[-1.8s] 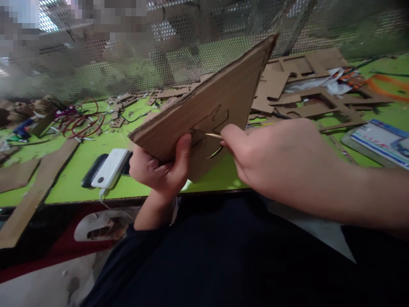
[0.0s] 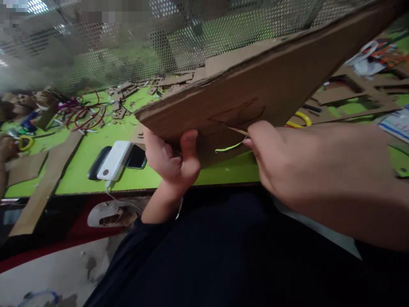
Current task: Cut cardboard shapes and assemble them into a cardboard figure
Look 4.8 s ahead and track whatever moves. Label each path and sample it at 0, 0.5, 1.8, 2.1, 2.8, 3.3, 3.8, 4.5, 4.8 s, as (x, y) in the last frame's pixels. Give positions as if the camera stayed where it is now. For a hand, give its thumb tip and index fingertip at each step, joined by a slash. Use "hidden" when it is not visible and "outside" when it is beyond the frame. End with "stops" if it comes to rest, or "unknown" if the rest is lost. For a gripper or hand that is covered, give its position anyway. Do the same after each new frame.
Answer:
cardboard sheet with traced outline: (246, 92) (215, 89) (222, 86) (216, 85) (213, 86) (210, 87) stops
yellow utility knife: (242, 132) (231, 135) (221, 130) (216, 127) (233, 125) (225, 127) (225, 127) (214, 127) (219, 128)
left hand: (191, 137)/(167, 115) (196, 132)/(170, 129) (196, 133)/(178, 135) (198, 139)/(178, 131) (192, 135)/(177, 131) (189, 134)/(171, 135) (190, 135)/(173, 134) (192, 136)/(175, 144) (193, 135)/(172, 146)
right hand: (267, 143)/(270, 148) (241, 141)/(256, 139) (238, 124)/(230, 115) (229, 109)/(241, 121) (258, 107)/(250, 116) (258, 103)/(245, 122) (260, 103)/(244, 120) (244, 118)/(239, 124) (256, 120)/(243, 122)

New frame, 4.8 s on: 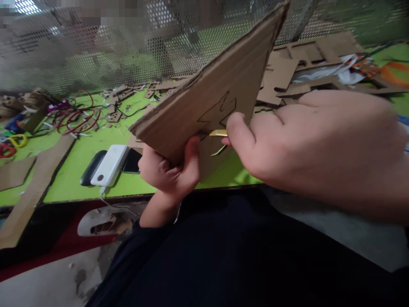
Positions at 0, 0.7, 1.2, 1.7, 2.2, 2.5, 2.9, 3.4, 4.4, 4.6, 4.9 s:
cardboard sheet with traced outline: (210, 96) (206, 98) (214, 94) (201, 99) (190, 103) (191, 105) (194, 105) (192, 106) (190, 98) (191, 98) (195, 102)
yellow utility knife: (220, 133) (216, 129) (221, 128) (268, 91) (187, 65) (183, 58) (183, 61) (190, 70) (213, 116) (210, 106) (201, 90)
left hand: (194, 140)/(173, 150) (189, 143)/(167, 139) (196, 140)/(173, 138) (185, 132)/(165, 130) (184, 128)/(167, 119) (184, 129)/(162, 117) (186, 133)/(166, 114) (174, 134)/(168, 119) (182, 135)/(167, 110) (177, 129)/(175, 106) (189, 120)/(181, 106)
right hand: (256, 126)/(242, 127) (244, 118)/(237, 129) (240, 120)/(234, 130) (244, 115)/(260, 103) (211, 119)/(189, 80) (212, 116)/(187, 67) (215, 115)/(188, 64) (214, 115)/(191, 86) (206, 112)/(196, 98) (212, 113)/(201, 83) (211, 116)/(185, 63)

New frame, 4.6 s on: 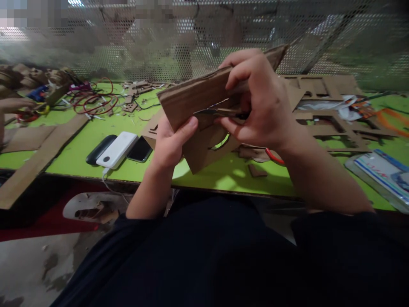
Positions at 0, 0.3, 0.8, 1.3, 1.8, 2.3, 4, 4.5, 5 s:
cardboard sheet with traced outline: (211, 102) (217, 106) (209, 104) (211, 105) (213, 105) (216, 103) (223, 132) (252, 162) (254, 171)
yellow utility knife: (225, 112) (221, 98) (206, 93) (203, 94) (208, 104) (224, 89) (238, 120) (287, 138) (304, 154)
rounded cardboard cutout with prongs: hidden hidden hidden hidden hidden hidden hidden (212, 147) (217, 157)
left hand: (194, 126)/(194, 106) (206, 120)/(199, 108) (194, 117)/(193, 106) (198, 120)/(194, 108) (201, 115)/(200, 110) (196, 118)/(195, 111) unknown
right hand: (225, 118)/(223, 92) (224, 120)/(214, 75) (220, 109)/(201, 82) (219, 109)/(203, 83) (220, 111)/(200, 73) (229, 107)/(219, 73) (231, 129)/(230, 100) (248, 136)/(243, 119) (250, 141)/(262, 126)

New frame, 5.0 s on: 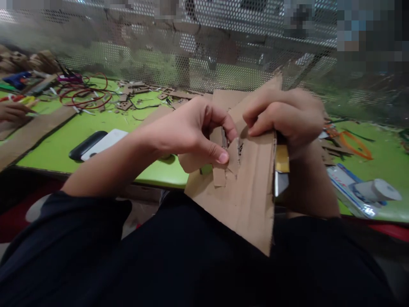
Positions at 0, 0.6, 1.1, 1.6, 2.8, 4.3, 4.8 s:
cardboard sheet with traced outline: (243, 171) (243, 166) (252, 172) (289, 88) (252, 105) stops
yellow utility knife: (282, 159) (282, 151) (306, 171) (350, 55) (238, 121) (214, 105) (213, 105)
rounded cardboard cutout with prongs: (211, 158) (217, 152) (203, 95) (181, 104) (209, 116) (204, 118) (203, 119)
left hand: (236, 170)/(230, 137) (234, 162)/(225, 147) (226, 121)/(220, 113) (180, 67)/(173, 70) (202, 107)/(193, 88) (186, 121)/(193, 106) (186, 122)/(193, 108)
right hand: (240, 145)/(251, 135) (241, 132)/(257, 135) (263, 134)/(263, 136) (296, 49)/(349, 22) (217, 132)/(221, 127) (202, 113)/(209, 117) (203, 113)/(209, 118)

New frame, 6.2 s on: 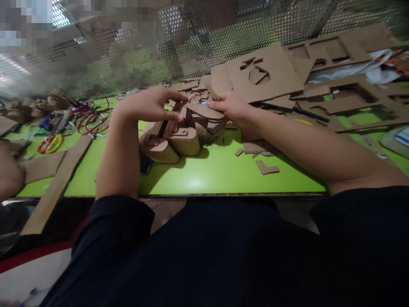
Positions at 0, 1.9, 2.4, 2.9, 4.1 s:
yellow utility knife: (213, 94) (208, 95) (213, 76) hidden (240, 145)
rounded cardboard cutout with prongs: (203, 108) (200, 112) (204, 103) (184, 69) (198, 120)
left hand: (185, 120)/(190, 102) (183, 125)/(185, 107) (187, 120)/(190, 99) (195, 140)/(219, 115) (218, 145)/(212, 149)
right hand: (199, 104)/(206, 107) (199, 106)/(207, 114) (203, 89)/(207, 98) unknown

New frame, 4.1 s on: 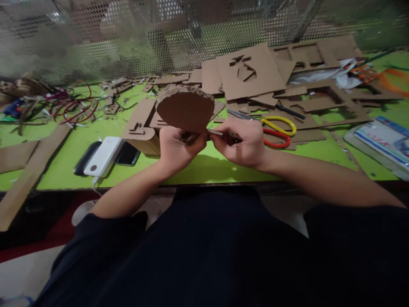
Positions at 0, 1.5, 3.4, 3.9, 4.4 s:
yellow utility knife: (225, 135) (224, 132) (249, 166) (248, 143) (246, 139)
rounded cardboard cutout with prongs: (185, 109) (188, 125) (215, 163) (210, 154) (206, 157)
left hand: (204, 135)/(199, 140) (211, 141)/(203, 123) (191, 145)/(199, 118) (201, 139)/(196, 152) (199, 145)/(199, 144)
right hand: (212, 137)/(215, 140) (210, 136)/(198, 129) (222, 154)/(212, 139) (217, 146)/(210, 126) (209, 157)/(207, 145)

